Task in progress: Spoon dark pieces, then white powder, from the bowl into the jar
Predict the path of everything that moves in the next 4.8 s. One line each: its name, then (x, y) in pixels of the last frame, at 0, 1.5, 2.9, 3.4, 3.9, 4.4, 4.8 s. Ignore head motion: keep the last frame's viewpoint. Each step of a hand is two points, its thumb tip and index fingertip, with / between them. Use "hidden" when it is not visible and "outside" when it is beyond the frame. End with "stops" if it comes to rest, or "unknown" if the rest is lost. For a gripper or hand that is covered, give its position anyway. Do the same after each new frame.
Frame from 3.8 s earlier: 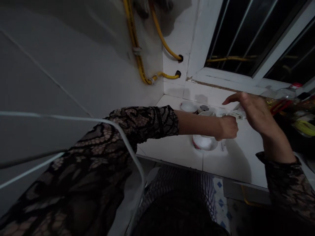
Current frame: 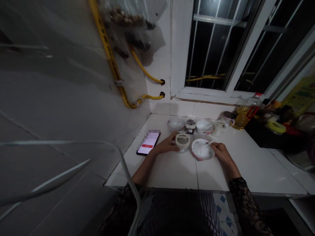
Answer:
left hand: (180, 151)/(180, 130) (181, 150)/(182, 134) (174, 138)/(177, 133) (175, 138)/(177, 134) (179, 138)/(180, 137) (181, 139)/(181, 137) (180, 140)/(182, 138)
right hand: (209, 146)/(210, 151) (215, 139)/(212, 142) (214, 138)/(214, 143) (214, 138)/(214, 140) (212, 140)/(212, 141) (211, 139)/(211, 142) (210, 138)/(211, 141)

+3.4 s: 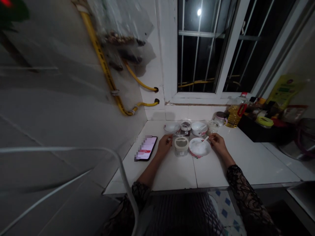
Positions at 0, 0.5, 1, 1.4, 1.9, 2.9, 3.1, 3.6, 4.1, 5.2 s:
left hand: (172, 140)/(174, 136) (175, 140)/(176, 139) (177, 141)/(177, 139) (177, 141)/(178, 139) (176, 141)/(177, 139) (180, 153)/(179, 139) (179, 147)/(179, 139) (175, 139)/(177, 139) stops
right hand: (208, 137)/(209, 139) (206, 139)/(207, 139) (205, 138)/(206, 141) (205, 137)/(206, 140) (203, 133)/(203, 135) (206, 137)/(205, 139) (208, 137)/(206, 138) (213, 135)/(211, 138) (203, 138)/(203, 140) (204, 138)/(203, 137)

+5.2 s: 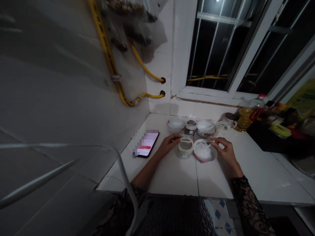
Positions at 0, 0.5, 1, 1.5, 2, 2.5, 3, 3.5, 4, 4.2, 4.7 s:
small white plastic spoon: (208, 142) (211, 144) (210, 145) (209, 144) (212, 142) (212, 141) (211, 140) (194, 145) (208, 145) stops
right hand: (213, 142)/(211, 140) (218, 139)/(218, 141) (215, 140)/(213, 143) (213, 138)/(212, 143) (217, 136)/(218, 144) (218, 136)/(218, 143) (216, 134)/(217, 143) (198, 144)/(197, 148) (214, 138)/(215, 146) stops

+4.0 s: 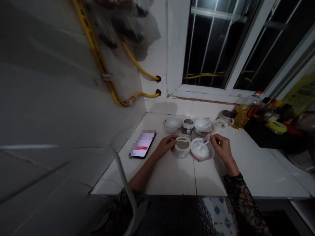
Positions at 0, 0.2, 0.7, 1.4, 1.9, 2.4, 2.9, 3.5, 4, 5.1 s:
small white plastic spoon: (205, 143) (205, 142) (205, 142) (207, 140) (191, 142) (204, 140) (207, 139) stops
left hand: (178, 141)/(180, 140) (178, 141)/(179, 140) (177, 141)/(180, 140) (178, 141)/(180, 140) (178, 141)/(180, 140) (178, 141)/(180, 140) (178, 141)/(180, 140) (178, 141)/(178, 139) (179, 152)/(180, 138) (177, 140)/(180, 137)
right hand: (211, 136)/(212, 144) (211, 136)/(212, 143) (210, 136)/(212, 143) (212, 133)/(213, 141) (195, 143)/(193, 146) (208, 135)/(208, 142) (213, 133)/(212, 141) stops

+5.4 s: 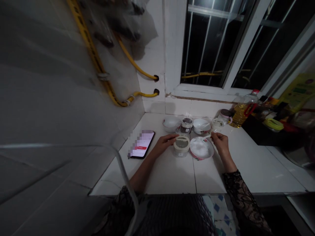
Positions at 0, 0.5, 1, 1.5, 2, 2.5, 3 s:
small white plastic spoon: (206, 137) (187, 142) (202, 133) (202, 136) (201, 139) stops
left hand: (177, 140)/(179, 136) (177, 140)/(179, 137) (178, 148)/(180, 136) (180, 142)/(181, 132) (179, 137)/(181, 132) stops
right hand: (211, 131)/(211, 139) (190, 142)/(189, 144) (213, 130)/(211, 135) (211, 131)/(209, 136) (205, 135)/(205, 141) stops

